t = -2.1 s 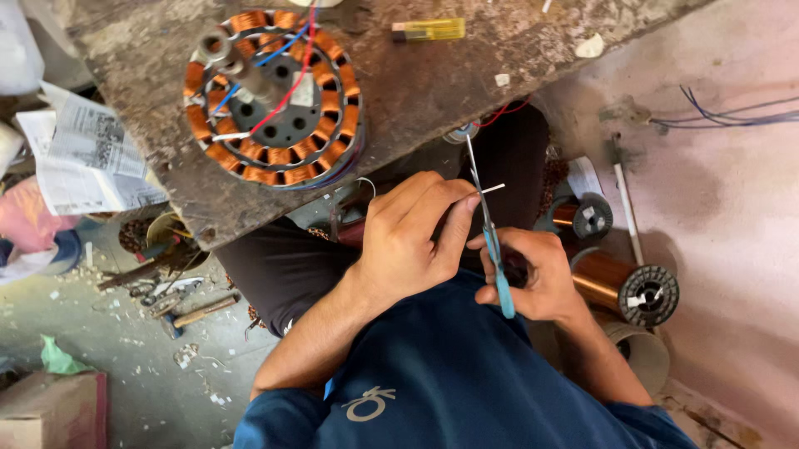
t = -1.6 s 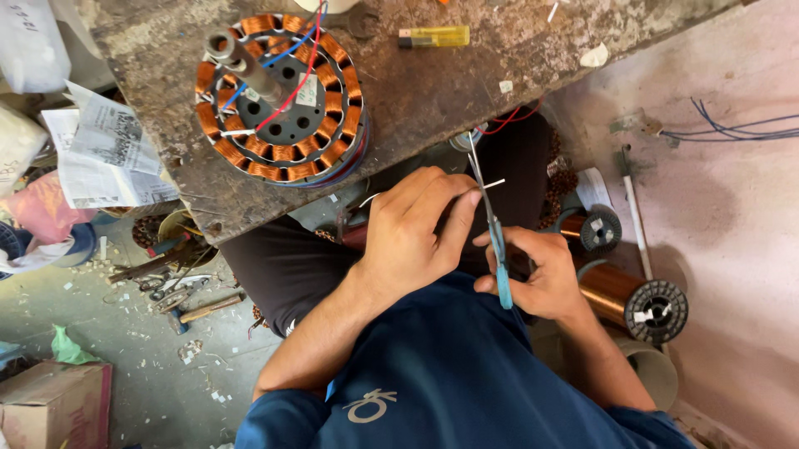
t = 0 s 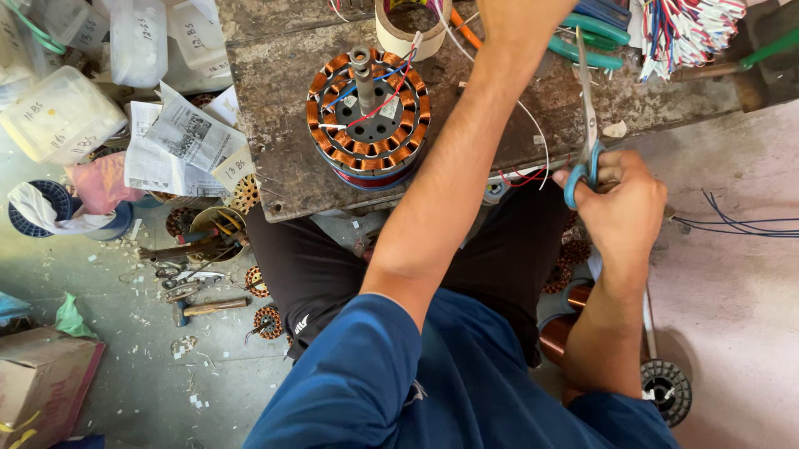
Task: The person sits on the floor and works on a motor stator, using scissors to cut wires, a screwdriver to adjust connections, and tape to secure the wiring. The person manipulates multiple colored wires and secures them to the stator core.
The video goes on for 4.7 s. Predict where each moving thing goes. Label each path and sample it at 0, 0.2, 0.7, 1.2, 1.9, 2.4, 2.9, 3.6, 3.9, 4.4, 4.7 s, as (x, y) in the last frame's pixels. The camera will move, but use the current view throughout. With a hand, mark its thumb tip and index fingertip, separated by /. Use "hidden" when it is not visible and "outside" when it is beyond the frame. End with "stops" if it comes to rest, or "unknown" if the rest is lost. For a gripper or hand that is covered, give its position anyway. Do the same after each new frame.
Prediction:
blue-handled scissors: (589, 131) (585, 130) (563, 123) (547, 112) stops
long white insulating sleeve: (521, 106) (522, 84) (491, 143) (398, 168) stops
short white sleeve piece: hidden hidden hidden (472, 220) (409, 220) (398, 198) (384, 125) (382, 129) (387, 129) (386, 135) (390, 135)
copper-wound stator with red and blue leads: (368, 112) (368, 112) (368, 112) (368, 112) (368, 112) (368, 112) (352, 123) stops
left hand: outside outside outside (471, 224)/(468, 216) (404, 227)/(392, 210) (394, 204)/(374, 190) (384, 147)/(372, 132) stops
right hand: (558, 172)/(595, 166) (562, 165)/(603, 158) (566, 158)/(588, 140) (483, 216)/(481, 196) (416, 216)/(420, 205) (399, 186)/(408, 180) (400, 119)/(395, 116) (397, 118)/(391, 113) (404, 121)/(394, 114) (403, 127)/(391, 118) (405, 133)/(395, 120)

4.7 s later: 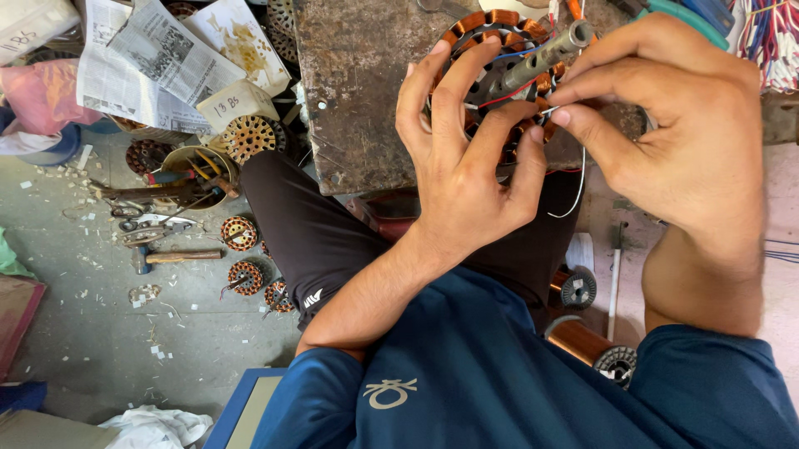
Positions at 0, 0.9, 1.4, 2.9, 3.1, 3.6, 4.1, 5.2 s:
green-handled screwdriver: (689, 42) (689, 42) (689, 42) (689, 42) (689, 42) hidden hidden (753, 68)
left hand: (533, 130)/(533, 107) (536, 125)/(536, 96) (526, 131)/(535, 106) (535, 117)/(535, 104) (531, 120)/(534, 106) (526, 127)/(536, 115) (525, 132)/(532, 123) (552, 166)/(538, 129)
right hand: (566, 112)/(573, 95) (556, 109)/(566, 92) (565, 115)/(563, 110) (562, 130)/(572, 123) (572, 130)/(574, 118) (655, 106)/(653, 100) (712, 96)/(720, 85) (752, 87)/(778, 77)

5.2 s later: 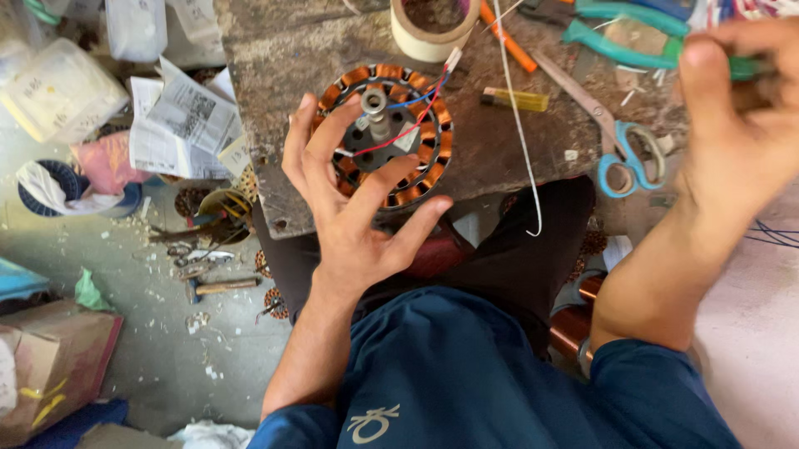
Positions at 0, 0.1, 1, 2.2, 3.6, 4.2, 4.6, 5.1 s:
copper-wound stator with red and blue leads: (382, 137) (385, 140) (391, 151) (382, 149) stops
green-handled screwdriver: (680, 54) (645, 108) (456, 187) (451, 191) (464, 202) (460, 192) (449, 190) (444, 191)
right hand: (691, 73)/(716, 58) (644, 112)/(675, 97) (445, 178)/(483, 163) (438, 181)/(464, 182) (433, 172)/(449, 182) (438, 172)/(462, 181) (428, 175)/(453, 183) (431, 179)/(452, 191)

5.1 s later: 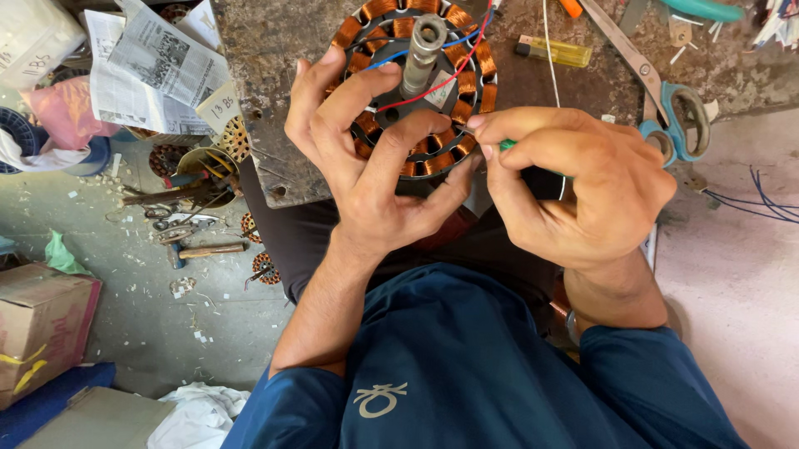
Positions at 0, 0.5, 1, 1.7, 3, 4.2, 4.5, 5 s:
copper-wound stator with red and blue leads: (416, 94) (414, 88) (411, 85) (438, 139) (430, 80) (439, 89) (447, 82) (427, 84)
green-handled screwdriver: (507, 146) (509, 137) (507, 138) (680, 33) (770, 15) stops
left hand: (468, 152)/(437, 125) (469, 150)/(439, 126) (472, 147)/(437, 120) (459, 112)/(463, 74) (268, 22)/outside unknown
right hand: (482, 131)/(515, 146) (482, 129)/(517, 148) (490, 136)/(513, 148) (657, 52)/outside (525, 116)/(561, 53) (460, 116)/(503, 61) (438, 125)/(456, 82) (446, 134)/(465, 79)

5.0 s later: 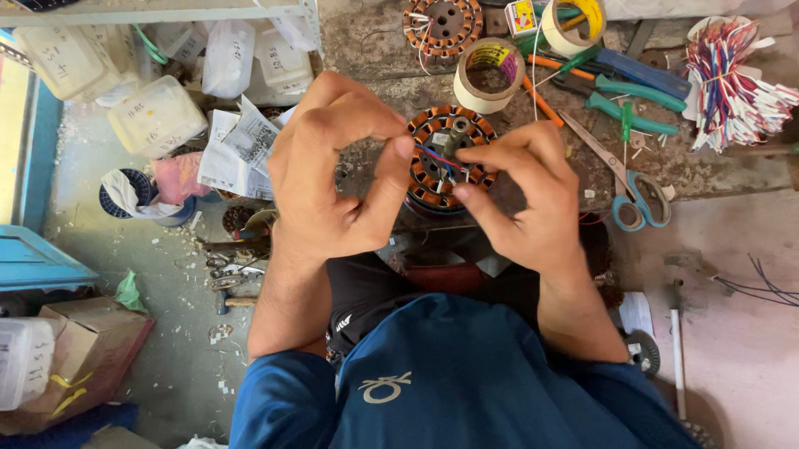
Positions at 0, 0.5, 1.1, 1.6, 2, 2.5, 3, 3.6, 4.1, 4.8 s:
left hand: (398, 133)/(383, 124) (361, 159)/(377, 134) (435, 181)/(450, 153) (433, 185)/(448, 163) (436, 186)/(447, 169) (432, 187)/(435, 172) (434, 182)/(439, 166) (432, 190)/(443, 173) (439, 184)/(441, 167) (433, 187)/(443, 165)
right hand: (459, 189)/(471, 157) (468, 176)/(477, 150) (464, 178)/(470, 164) (458, 183)/(467, 175) (457, 185)/(465, 183) (452, 189)/(457, 173) (451, 182)/(458, 177) (449, 185)/(457, 174) (449, 183)/(456, 173) (448, 186)/(459, 179)

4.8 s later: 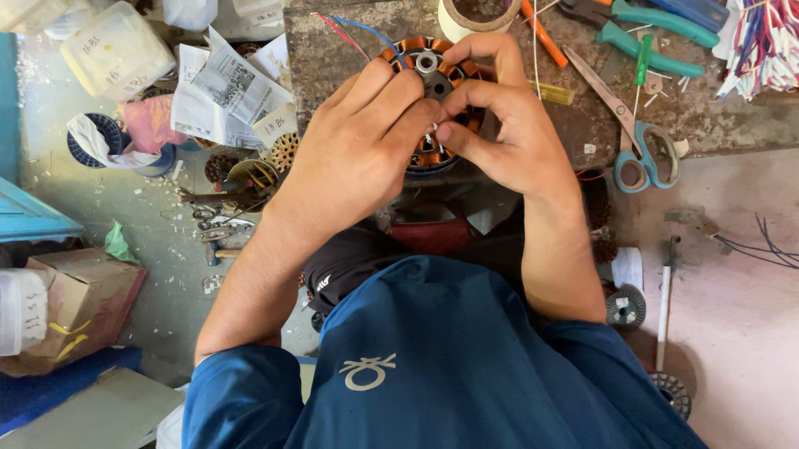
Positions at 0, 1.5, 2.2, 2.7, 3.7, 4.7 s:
left hand: (414, 140)/(426, 112) (405, 143)/(414, 124) (394, 153)/(402, 132) (408, 151)/(416, 130) (387, 158)/(387, 144) (414, 146)/(418, 137)
right hand: (435, 137)/(448, 128) (442, 154)/(448, 142) (434, 148)/(440, 138) (444, 149)/(444, 140) (420, 159)/(427, 151) (444, 140)/(459, 113)

